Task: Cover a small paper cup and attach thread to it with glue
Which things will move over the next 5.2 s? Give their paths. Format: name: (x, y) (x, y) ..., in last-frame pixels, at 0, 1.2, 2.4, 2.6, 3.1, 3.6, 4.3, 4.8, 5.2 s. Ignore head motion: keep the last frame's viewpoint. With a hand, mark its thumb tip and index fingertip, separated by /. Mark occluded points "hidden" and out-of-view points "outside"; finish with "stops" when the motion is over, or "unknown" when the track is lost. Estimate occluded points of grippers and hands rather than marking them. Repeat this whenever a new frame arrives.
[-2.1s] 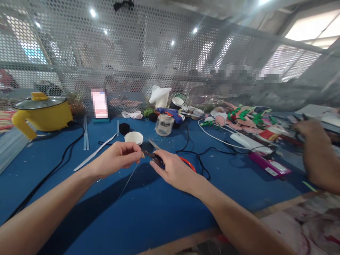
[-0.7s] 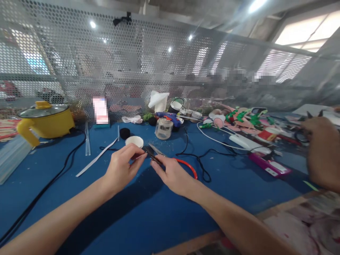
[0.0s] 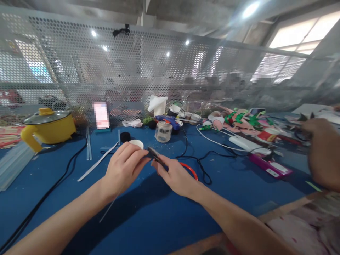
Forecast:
thin translucent strip: (115, 199) (140, 179) (140, 177) (134, 190) (142, 185) (143, 186) (138, 175) (130, 181) (129, 183)
left hand: (146, 159)/(148, 155) (146, 154)/(146, 161) (144, 154)/(146, 158) (141, 157)/(147, 153) (148, 153)/(145, 159) (145, 155)/(145, 155) (144, 157)/(148, 155) (147, 150)/(145, 160) (145, 156)/(146, 156)
right hand: (154, 162)/(153, 167) (156, 157)/(156, 163) (154, 159)/(153, 163) (152, 162)/(153, 168) (153, 161)/(153, 163) (152, 162)/(153, 167) (154, 158)/(156, 163) (154, 159)/(154, 160) (154, 159)/(155, 166)

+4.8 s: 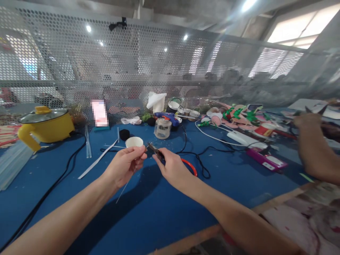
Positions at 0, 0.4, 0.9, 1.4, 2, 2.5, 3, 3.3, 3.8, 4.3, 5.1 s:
thin translucent strip: (131, 177) (130, 179) (136, 168) (134, 176) (141, 152) (145, 149) (145, 149) (145, 148) (144, 155) (134, 167) (145, 152)
left hand: (147, 147)/(145, 156) (145, 152)/(146, 153) (147, 150)/(146, 160) (143, 152)/(145, 153) (146, 148)/(143, 155) (140, 154)/(145, 151) (145, 148)/(142, 152) (145, 147)/(141, 152) (141, 150)/(143, 152) (139, 154)/(145, 154) (142, 152)/(143, 156)
right hand: (154, 155)/(154, 156) (154, 155)/(155, 162) (155, 153)/(156, 157) (152, 156)/(153, 160) (153, 156)/(154, 160) (154, 155)/(154, 160) (154, 155)/(155, 160) (151, 158)/(151, 158) (155, 152)/(154, 160) (150, 159)/(153, 169) (155, 153)/(157, 163)

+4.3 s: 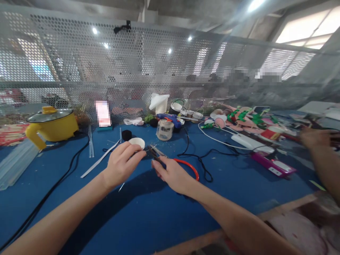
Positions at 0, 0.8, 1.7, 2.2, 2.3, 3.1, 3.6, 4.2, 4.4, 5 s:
scissors with red and yellow handles: (161, 161) (165, 156) (160, 162) (165, 157) (162, 161) (165, 158) (163, 162) (165, 158) (162, 161) (162, 161)
thin translucent strip: (135, 167) (147, 153) (145, 152) (146, 153) (147, 153) (144, 158) (141, 165) (144, 160) (142, 163) (141, 165)
left hand: (141, 155)/(146, 155) (143, 153)/(144, 157) (149, 151)/(143, 155) (142, 153)/(146, 153) (144, 155)/(148, 151) (144, 153)/(146, 153) (146, 156)/(148, 156) (143, 153)/(145, 156) (145, 156)/(147, 155) (149, 150)/(144, 157)
right hand: (152, 160)/(154, 170) (156, 154)/(158, 164) (150, 162)/(152, 163) (155, 156)/(156, 165) (153, 159)/(155, 170) (155, 157)/(157, 167) (153, 160)/(156, 168) (155, 156)/(158, 166) (153, 159)/(157, 168) (152, 161)/(153, 165)

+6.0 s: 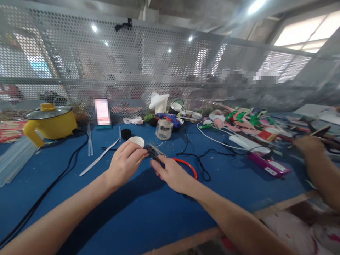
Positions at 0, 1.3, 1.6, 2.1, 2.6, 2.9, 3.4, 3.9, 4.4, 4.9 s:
scissors with red and yellow handles: (160, 161) (165, 156) (162, 160) (164, 156) (163, 159) (163, 158) (163, 159) (163, 157) (163, 158) (161, 161)
left hand: (147, 154)/(147, 155) (145, 150)/(142, 162) (146, 154)/(147, 154) (147, 149)/(146, 163) (147, 152)/(145, 154) (150, 149)/(147, 159) (146, 153)/(146, 153) (148, 148)/(145, 160) (147, 154)/(145, 156) (149, 150)/(145, 154)
right hand: (151, 160)/(153, 168) (155, 154)/(156, 162) (153, 157)/(154, 166) (155, 154)/(156, 161) (154, 157)/(156, 166) (154, 155)/(156, 162) (154, 156)/(157, 163) (155, 154)/(156, 159) (154, 156)/(155, 162) (151, 159)/(152, 162)

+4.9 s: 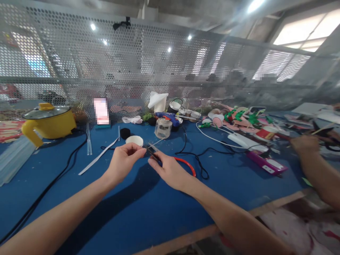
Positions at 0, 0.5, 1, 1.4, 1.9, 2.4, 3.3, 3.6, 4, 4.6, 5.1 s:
left hand: (147, 149)/(143, 153) (136, 147)/(141, 144) (144, 149)/(143, 152) (143, 147)/(143, 150) (145, 151)/(145, 151) (147, 148)/(144, 154) (145, 147)/(146, 154) (139, 148)/(142, 144) (144, 151)/(143, 152) (143, 149)/(140, 152) (144, 149)/(140, 153)

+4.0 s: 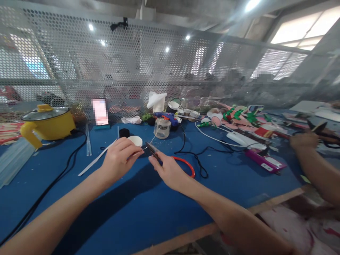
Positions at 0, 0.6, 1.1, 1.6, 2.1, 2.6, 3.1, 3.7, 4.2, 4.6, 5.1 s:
left hand: (143, 151)/(143, 152) (142, 149)/(140, 152) (143, 149)/(139, 153) (137, 148)/(140, 145) (144, 147)/(141, 153) (145, 150)/(142, 152) (139, 152)/(142, 151) (142, 148)/(143, 146) (144, 150)/(141, 154) (138, 157)/(146, 145) (144, 152)/(143, 153)

